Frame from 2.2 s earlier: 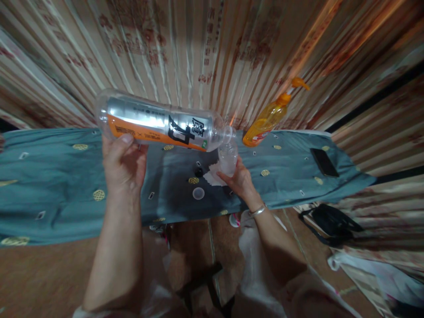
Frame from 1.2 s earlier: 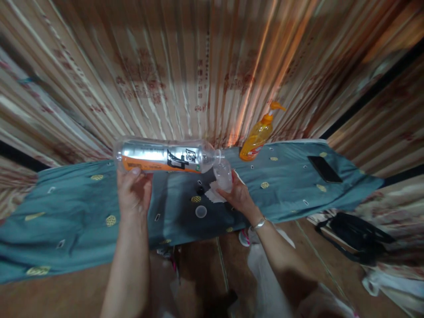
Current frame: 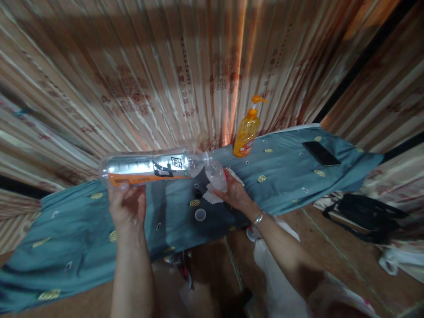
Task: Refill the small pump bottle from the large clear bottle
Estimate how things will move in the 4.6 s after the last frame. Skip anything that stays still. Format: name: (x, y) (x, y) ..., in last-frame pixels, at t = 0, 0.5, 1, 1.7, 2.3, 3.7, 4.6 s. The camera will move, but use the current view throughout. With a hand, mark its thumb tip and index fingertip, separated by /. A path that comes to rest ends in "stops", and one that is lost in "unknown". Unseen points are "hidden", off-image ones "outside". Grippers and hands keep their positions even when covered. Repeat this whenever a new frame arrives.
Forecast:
left hand: (132, 182)/(119, 172) (133, 182)/(117, 169) (132, 182)/(119, 171) (132, 182)/(115, 167) (133, 181)/(118, 170) (134, 181)/(111, 164) (134, 181)/(114, 170)

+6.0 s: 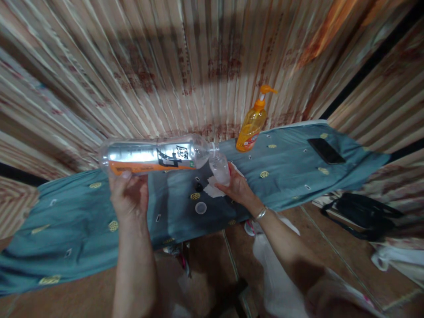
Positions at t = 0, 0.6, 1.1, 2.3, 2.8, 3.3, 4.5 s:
left hand: (135, 171)/(114, 153) (135, 170)/(109, 154) (135, 171)/(117, 161) (136, 170)/(120, 164) (136, 170)/(120, 161) (137, 170)/(118, 160) (136, 169)/(122, 162)

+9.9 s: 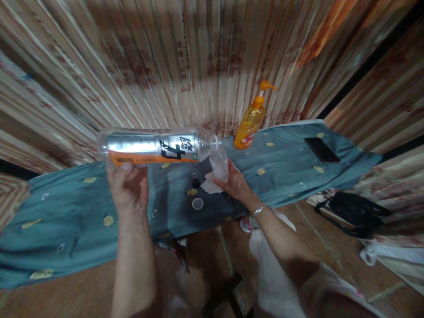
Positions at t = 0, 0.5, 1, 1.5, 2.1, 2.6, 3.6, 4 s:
left hand: (135, 162)/(113, 150) (135, 162)/(116, 155) (137, 165)/(118, 153) (137, 165)/(116, 150) (136, 161)/(117, 142) (136, 158)/(114, 140) (138, 157)/(119, 145) (139, 157)/(119, 143)

